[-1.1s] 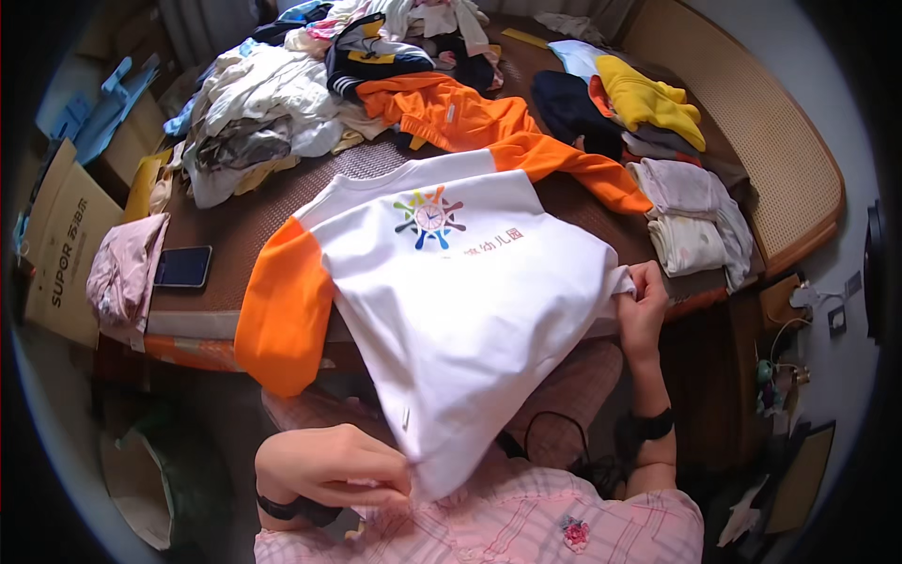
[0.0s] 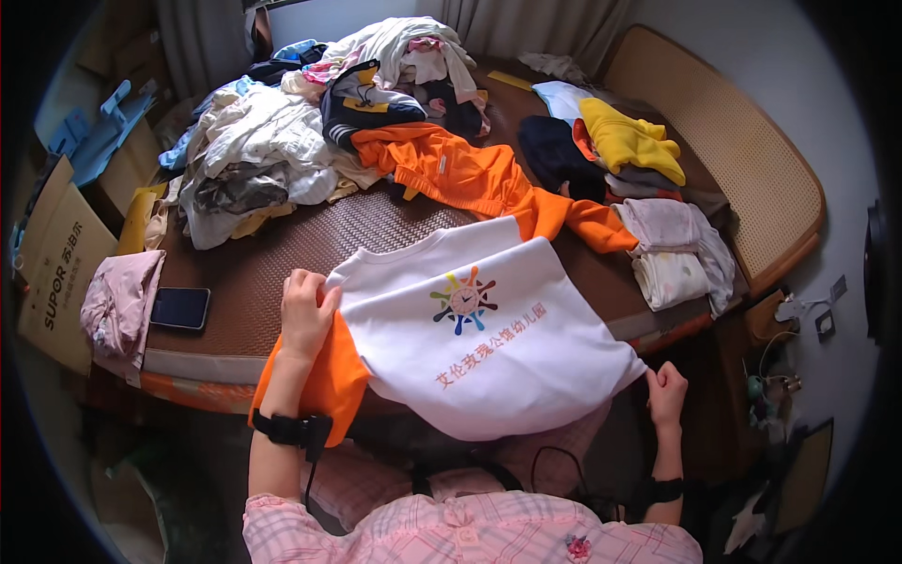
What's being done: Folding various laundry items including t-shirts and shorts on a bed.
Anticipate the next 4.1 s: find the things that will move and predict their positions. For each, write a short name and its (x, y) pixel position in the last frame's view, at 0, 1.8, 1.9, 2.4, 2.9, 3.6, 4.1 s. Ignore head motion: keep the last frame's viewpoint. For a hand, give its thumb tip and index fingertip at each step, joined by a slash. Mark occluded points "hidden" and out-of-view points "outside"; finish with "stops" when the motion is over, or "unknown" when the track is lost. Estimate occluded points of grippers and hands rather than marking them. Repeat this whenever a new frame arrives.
white sweatshirt with orange sleeves: (479, 327) (465, 299) (471, 287) (366, 321) (374, 326) (432, 298) (424, 297)
left hand: (336, 287)/(323, 284) (299, 358)/(312, 358) (298, 356)/(313, 361) (279, 420)/(278, 432) (228, 415)/(217, 412) (351, 291)/(323, 259) (348, 294)/(320, 262)
right hand: (643, 375)/(661, 383) (618, 110)/(615, 104) (594, 65)/(593, 58) (345, 207)/(335, 176) (461, 230)/(481, 239) (539, 191)/(542, 194) (526, 233)/(539, 238)

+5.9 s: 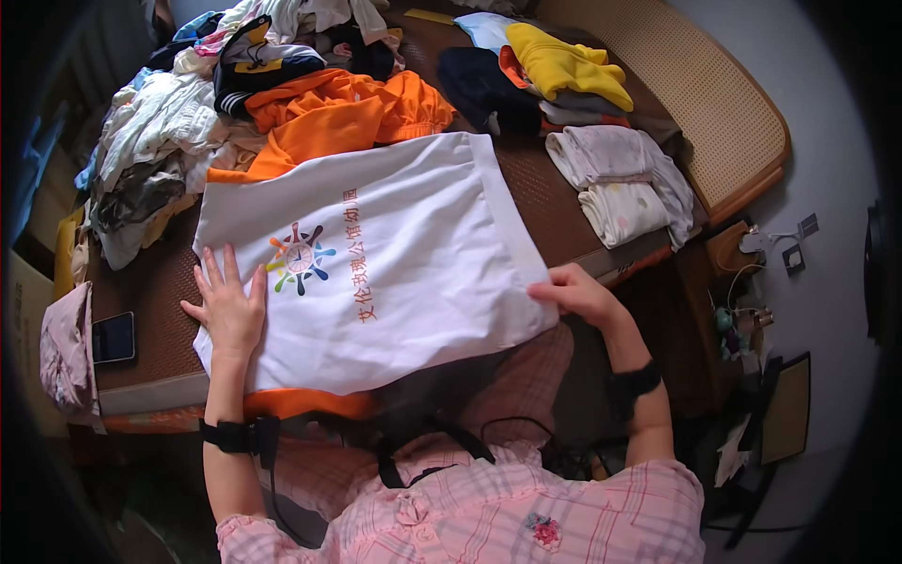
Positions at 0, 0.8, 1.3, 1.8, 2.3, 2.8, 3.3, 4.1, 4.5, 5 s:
white sweatshirt with orange sleeves: (366, 268) (348, 279) (366, 291) (362, 283) (365, 269) (338, 199) (351, 212) (352, 242) (342, 244) (340, 248)
left hand: (260, 271)/(226, 246) (218, 414)/(217, 402) (301, 465)/(309, 459) (196, 329)/(213, 308) (242, 352)/(235, 356) (219, 238)/(214, 219) (215, 320)/(213, 304) (234, 338)/(225, 325) (238, 332)/(224, 316) (238, 342)/(231, 336)
right hand: (535, 270)/(532, 284) (535, 324)/(527, 311) (547, 327)/(551, 316) (555, 267)/(556, 260) (549, 237)/(545, 239) (445, 177)/(453, 161) (516, 216)/(510, 202) (512, 239)/(528, 239) (338, 401)/(328, 362) (513, 174)/(503, 165)

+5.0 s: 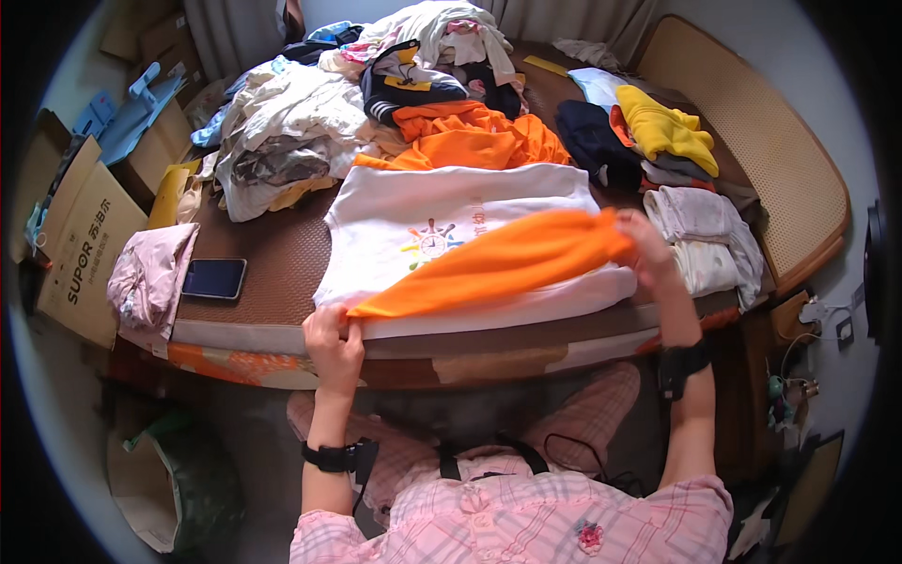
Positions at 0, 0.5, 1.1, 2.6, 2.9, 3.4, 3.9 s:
left hand: (349, 315)/(346, 308) (387, 316)/(399, 288) (423, 265)/(406, 240) (391, 218)/(377, 217) (346, 219)/(357, 207) (351, 226)/(350, 190) (348, 248)/(364, 222)
right hand: (613, 218)/(606, 211) (564, 265)/(564, 251) (502, 293)/(504, 250) (544, 166)/(539, 168) (558, 205)/(551, 199) (565, 210)/(568, 203) (512, 283)/(526, 280)

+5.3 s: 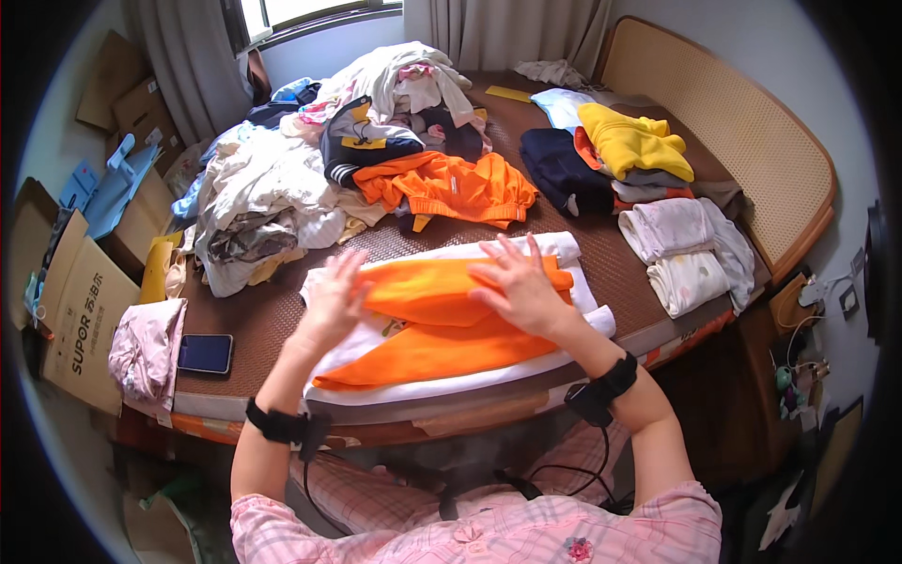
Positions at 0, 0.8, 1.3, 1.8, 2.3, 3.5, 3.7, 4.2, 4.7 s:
white sweatshirt with orange sleeves: (451, 317) (478, 303) (473, 310) (460, 316) (451, 319) (398, 325) stops
left hand: (370, 286)/(370, 252) (467, 319)/(447, 273) (466, 317)/(446, 277) (545, 320)/(528, 281) (545, 322)/(527, 283) (484, 339)/(470, 290) (416, 334)/(399, 296) (429, 314)/(413, 288) (359, 305)/(362, 314)
right hand: (478, 288)/(481, 259) (549, 234)/(548, 225) (501, 289)/(504, 253) (596, 255)/(587, 261) (562, 265)/(540, 253) (467, 369)/(462, 320) (426, 393)/(421, 337) (465, 355)/(486, 317) (390, 408)/(381, 354)

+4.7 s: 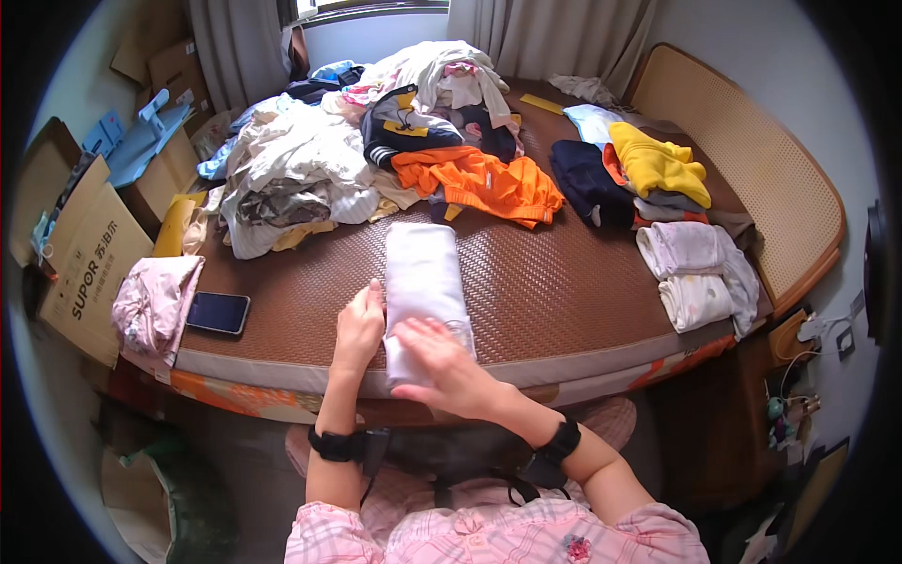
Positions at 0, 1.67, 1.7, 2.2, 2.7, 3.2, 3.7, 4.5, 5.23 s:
white sweatshirt with orange sleeves: (426, 299) (711, 284) stops
orange pants with white piping: (482, 182) (482, 182) (482, 182) (482, 182) (486, 184) (465, 308) (466, 385) (482, 398) (498, 377)
left hand: (382, 283)/(381, 294) (505, 329)/(516, 321) (505, 330)/(517, 322) (443, 320)/(433, 299) (419, 305)/(408, 289) (416, 310)/(408, 287) (417, 361)/(463, 337) (571, 454)/(587, 436) (533, 378)/(544, 369)
right hand: (404, 386)/(402, 331) (703, 278)/(734, 276) (704, 273)/(738, 269) (682, 266)/(710, 262) (479, 228)/(488, 206) (448, 389)/(449, 372) (490, 313)/(499, 303) (483, 408)/(458, 373) (498, 372)/(464, 347)

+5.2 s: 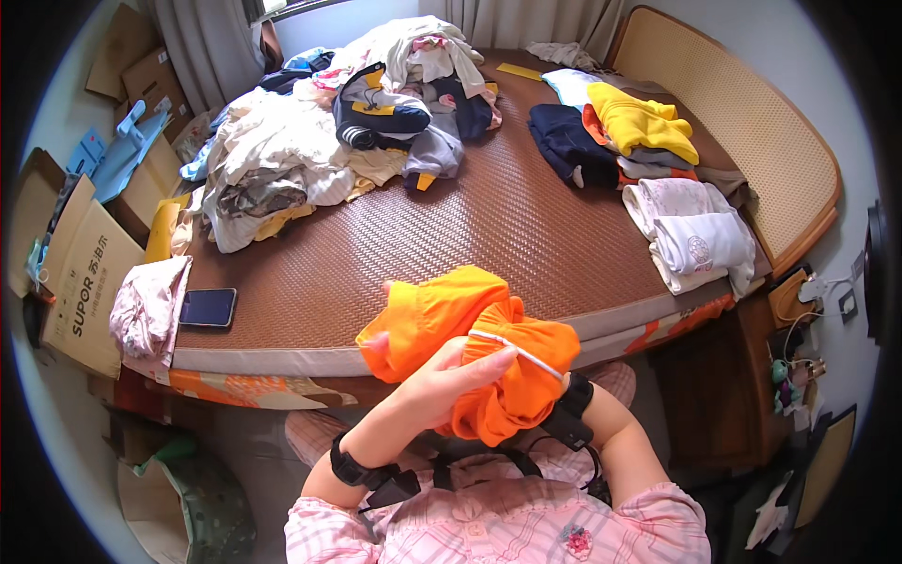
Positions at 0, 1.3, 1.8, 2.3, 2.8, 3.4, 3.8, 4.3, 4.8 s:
orange pants with white piping: (472, 345) (420, 306) (463, 269) (471, 294) (492, 302) (524, 315) (525, 299) (455, 295) (405, 146)
left hand: (506, 345)/(522, 335) (442, 336)/(466, 338) (438, 301)/(404, 265) (356, 283)/(376, 273) (523, 363)/(536, 336) (575, 400)/(597, 378) (512, 322)/(518, 306) (338, 251)/(347, 231) (249, 180)/(258, 162)
right hand: (478, 341)/(441, 317) (453, 306)/(453, 305) (505, 296)/(507, 302) (581, 224)/(585, 245) (461, 353)/(441, 332) (497, 326)/(471, 305) (513, 303)/(490, 285) (617, 272)/(618, 238) (534, 165)/(551, 121)

